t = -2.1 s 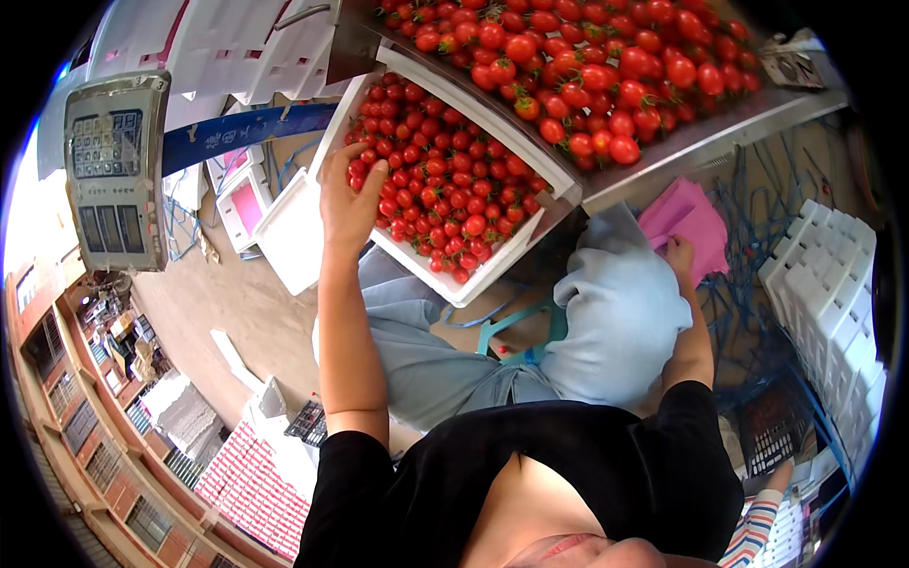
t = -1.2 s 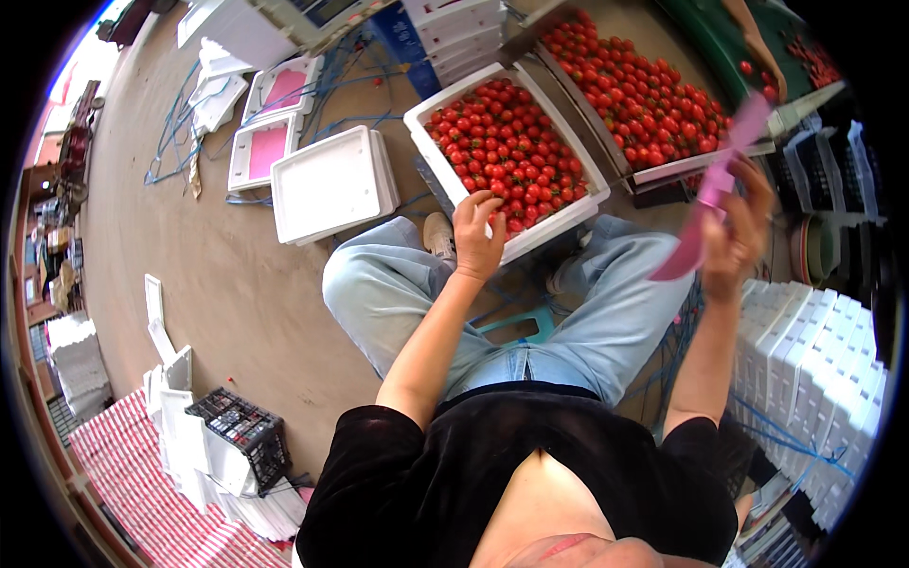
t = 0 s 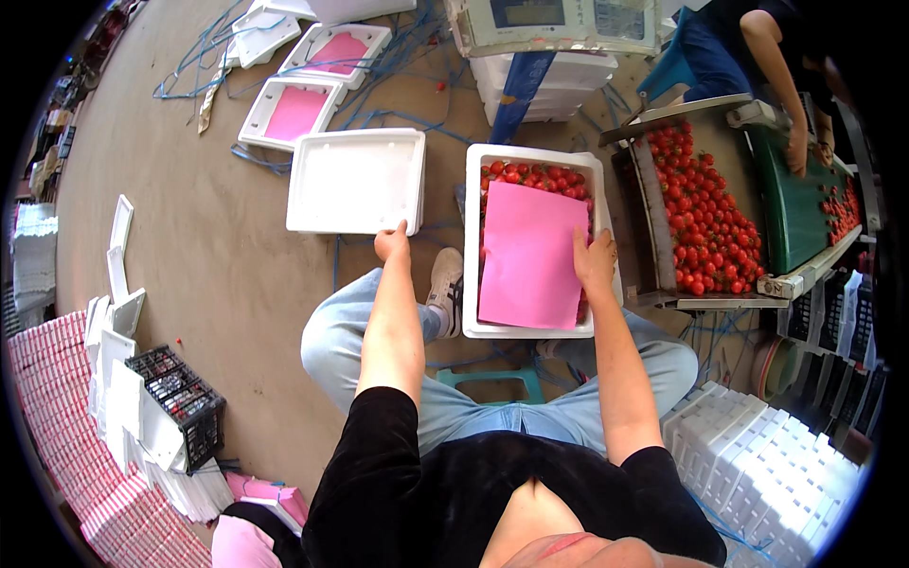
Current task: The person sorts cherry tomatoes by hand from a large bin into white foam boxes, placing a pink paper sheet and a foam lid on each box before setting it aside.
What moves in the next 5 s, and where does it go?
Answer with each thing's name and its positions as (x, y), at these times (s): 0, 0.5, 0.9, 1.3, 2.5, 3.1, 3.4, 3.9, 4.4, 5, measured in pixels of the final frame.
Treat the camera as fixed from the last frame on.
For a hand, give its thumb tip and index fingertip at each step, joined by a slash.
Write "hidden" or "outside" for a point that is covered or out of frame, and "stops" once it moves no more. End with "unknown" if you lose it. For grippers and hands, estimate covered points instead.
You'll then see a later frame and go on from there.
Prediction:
pink paper sheet: (533, 256) (550, 259) (698, 335) (698, 335) hidden hidden hidden hidden hidden hidden
white foam lid: (355, 180) (352, 176) (340, 188) hidden (563, 245) stops
white foam lid: hidden hidden (329, 190) (501, 253) (396, 340) (306, 516) (347, 522) hidden hidden hidden
white foam box: hidden outside outside outside outside outside outside outside outside (630, 69)
pink paper sheet: hidden outside outside outside outside outside outside outside outside (645, 87)
left hand: (407, 221)/(395, 232) (382, 214)/(380, 219) (374, 281)/(343, 275) (473, 349)/(426, 311) (350, 388)/(345, 337) (331, 545)/(327, 532) (364, 543)/(369, 533) (310, 499)/(307, 511) (599, 162)/(585, 116) (607, 145)/(605, 134)
right hand: (573, 229)/(603, 231) (562, 285)/(582, 254) (394, 313)/(410, 237) (562, 300)/(574, 255) (539, 256)/(508, 230) (470, 280)/(455, 264) (517, 285)/(503, 265) (656, 271)/(651, 258) outside (739, 20)/outside

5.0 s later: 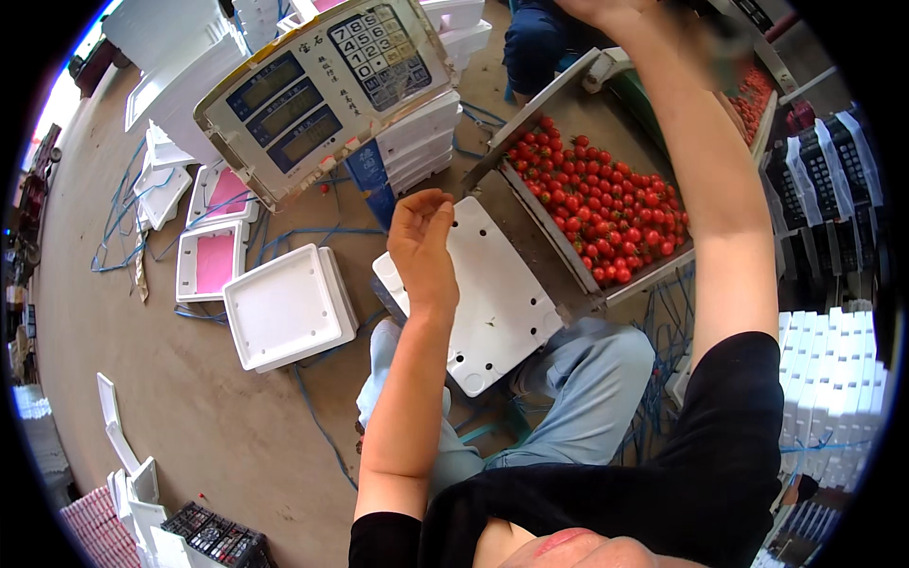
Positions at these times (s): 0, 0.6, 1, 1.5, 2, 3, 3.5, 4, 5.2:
white foam box: (447, 138) (494, 341) (454, 359) (496, 293) (487, 295) (485, 295) (491, 290) stops
pink paper sheet: (463, 160) (514, 366) (461, 368) (494, 302) (492, 305) (497, 298) (488, 310) (489, 293) (490, 284)
metal chute gate with handle: (548, 227) (548, 227) (548, 227) (548, 227) (544, 230) (543, 228) (548, 228) hidden (510, 223)
left hand: (447, 207)/(441, 196) (345, 253)/(361, 236) (308, 281)/(305, 275) (474, 178)/(446, 150) (484, 138)/(478, 113) (495, 141)/(480, 117) (497, 140)/(482, 116) unknown
right hand: outside (572, 439)/(563, 437) (512, 416)/(502, 414) (524, 368)/(513, 362) (518, 360)/(509, 346) (458, 339)/(457, 336) (494, 274)/(495, 260) (502, 262)/(503, 245) (559, 292)/(561, 266)

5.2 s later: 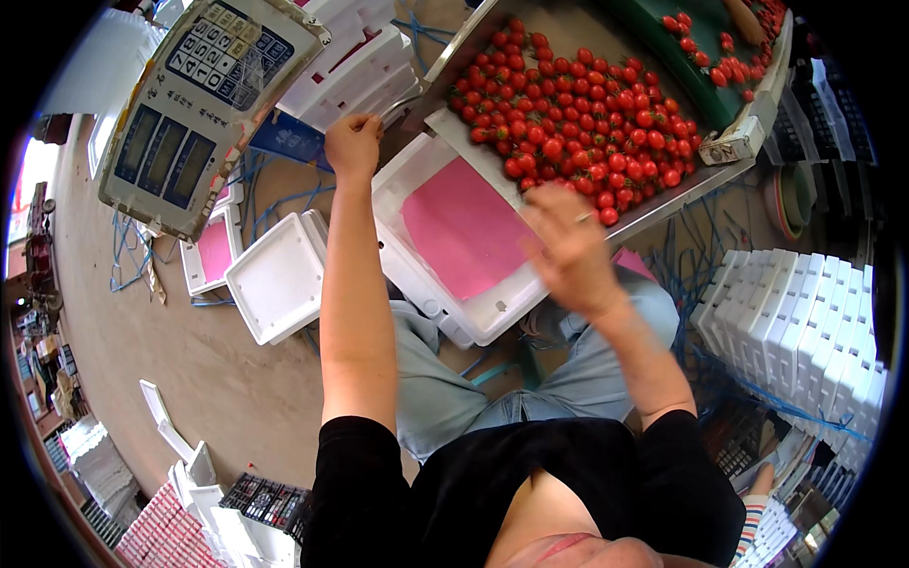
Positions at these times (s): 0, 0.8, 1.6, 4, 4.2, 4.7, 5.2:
metal chute gate with handle: (480, 159) (483, 174) (489, 187) (498, 191) (497, 193) (488, 176) (484, 174)
left hand: (377, 118)/(375, 117) (422, 149)/(383, 126) (422, 155)/(384, 131) (428, 151)/(390, 128) stops
right hand: (531, 241)/(527, 212) (594, 210)/(571, 155) (628, 187)/(643, 119) (445, 114)/(465, 84) (452, 144)/(455, 117) (545, 221)/(519, 165) (562, 252)/(540, 173)

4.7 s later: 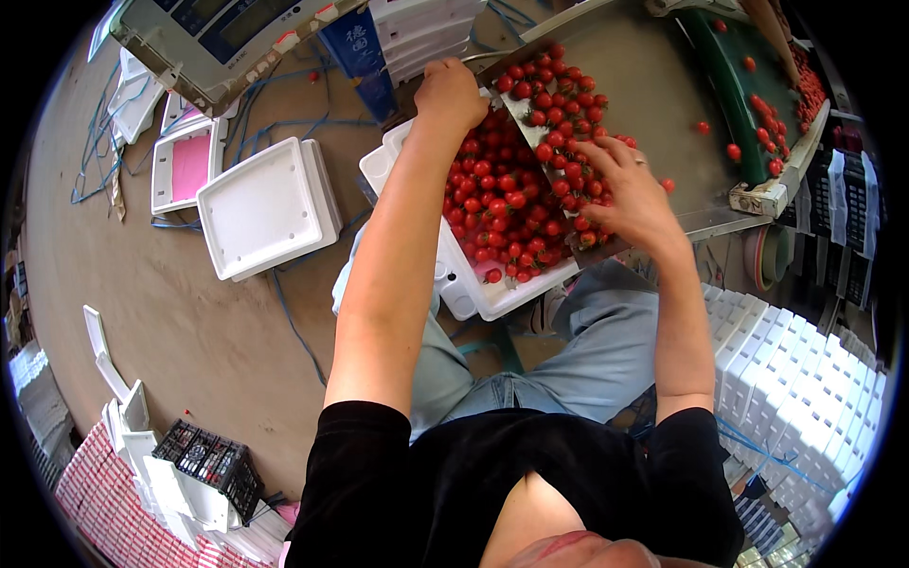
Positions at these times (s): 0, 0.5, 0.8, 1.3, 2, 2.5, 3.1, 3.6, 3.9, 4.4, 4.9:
white foam box: (497, 210) (497, 210) (497, 210) (497, 210) (497, 210) (497, 210) (485, 199) (482, 212) (486, 217) (486, 217) (474, 213)
metal chute gate with handle: (537, 151) (535, 147) (535, 150) (543, 154) (552, 162) (577, 146) (581, 164) stops
left hand: (483, 104)/(446, 68) (485, 105)/(446, 69) (478, 105)/(440, 69) (480, 104)/(445, 69) (449, 80)/(449, 60) (527, 55)/(521, 40) (472, 195)/(474, 174) (497, 205)/(513, 186) (483, 178)/(488, 143) (489, 283)/(492, 262) (426, 255)/(402, 241)
right hand: (589, 211)/(581, 150) (587, 244)/(588, 164) (550, 240)/(537, 175) (535, 140)/(539, 110) (511, 115)/(514, 102) (642, 163)/(640, 158) (454, 316)/(461, 297) (460, 323)/(465, 309) (501, 266)/(506, 236) (521, 273)/(516, 256) (506, 264)/(519, 231)

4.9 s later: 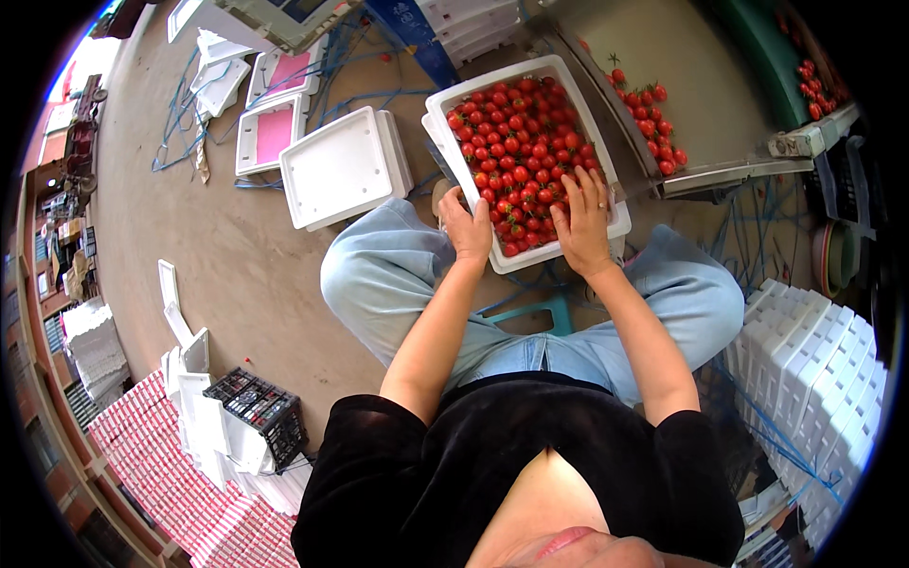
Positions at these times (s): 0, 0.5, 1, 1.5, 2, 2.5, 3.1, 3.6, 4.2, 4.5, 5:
handful of cherry tomatoes: hidden hidden hidden hidden hidden (501, 217) (494, 157) (679, 224) hidden hidden hidden
left hand: (483, 201)/(462, 188) (478, 201)/(459, 192) (349, 248)/(331, 236) (358, 237)/(350, 230) (363, 234)/(355, 226) (369, 229)/(360, 220) (374, 224)/(365, 217) (379, 221)/(371, 213) (380, 216)/(371, 211) (391, 212)/(382, 207) (378, 221)/(369, 215)
right hand: (555, 209)/(565, 176) (545, 142)/(580, 121) (514, 172)/(533, 130) (521, 199)/(520, 167) (517, 233)/(515, 199) (496, 230)/(493, 223) (499, 157)/(494, 153) (689, 206)/(671, 198) (678, 192)/(676, 175) (527, 187)/(518, 167) (529, 188)/(520, 174)

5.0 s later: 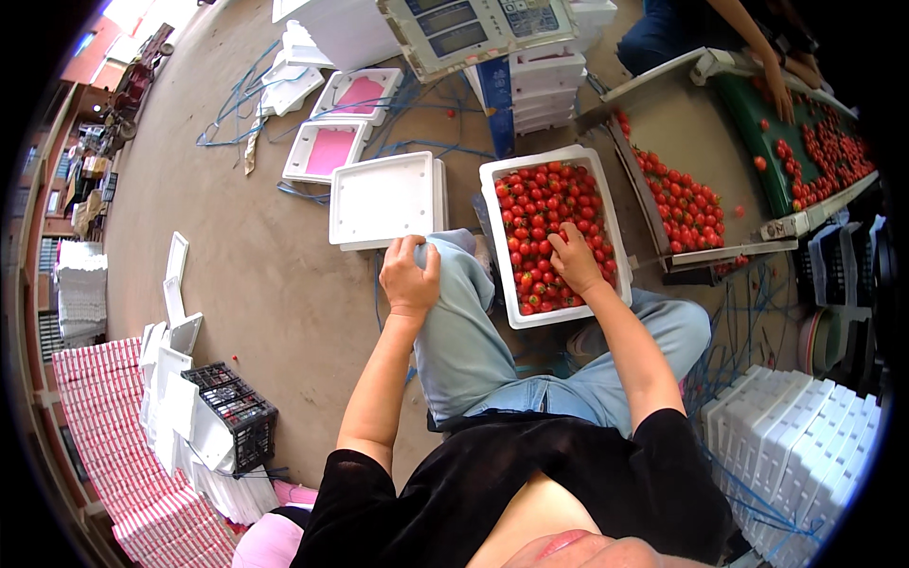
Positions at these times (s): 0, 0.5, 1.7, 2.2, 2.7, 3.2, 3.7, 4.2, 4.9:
handful of cherry tomatoes: (560, 239) (699, 172) hidden hidden hidden hidden hidden hidden hidden
red cherry tomato: hidden hidden hidden (694, 215) (613, 230) (625, 244) (621, 247) hidden hidden
right hand: (556, 250)/(551, 237) (686, 165)/(693, 156) (686, 215)/(685, 188) (695, 211)/(699, 204) (609, 238)/(600, 209) (624, 229)/(619, 216) (624, 229)/(621, 222) (557, 212)/(564, 191) (610, 251)/(612, 238)

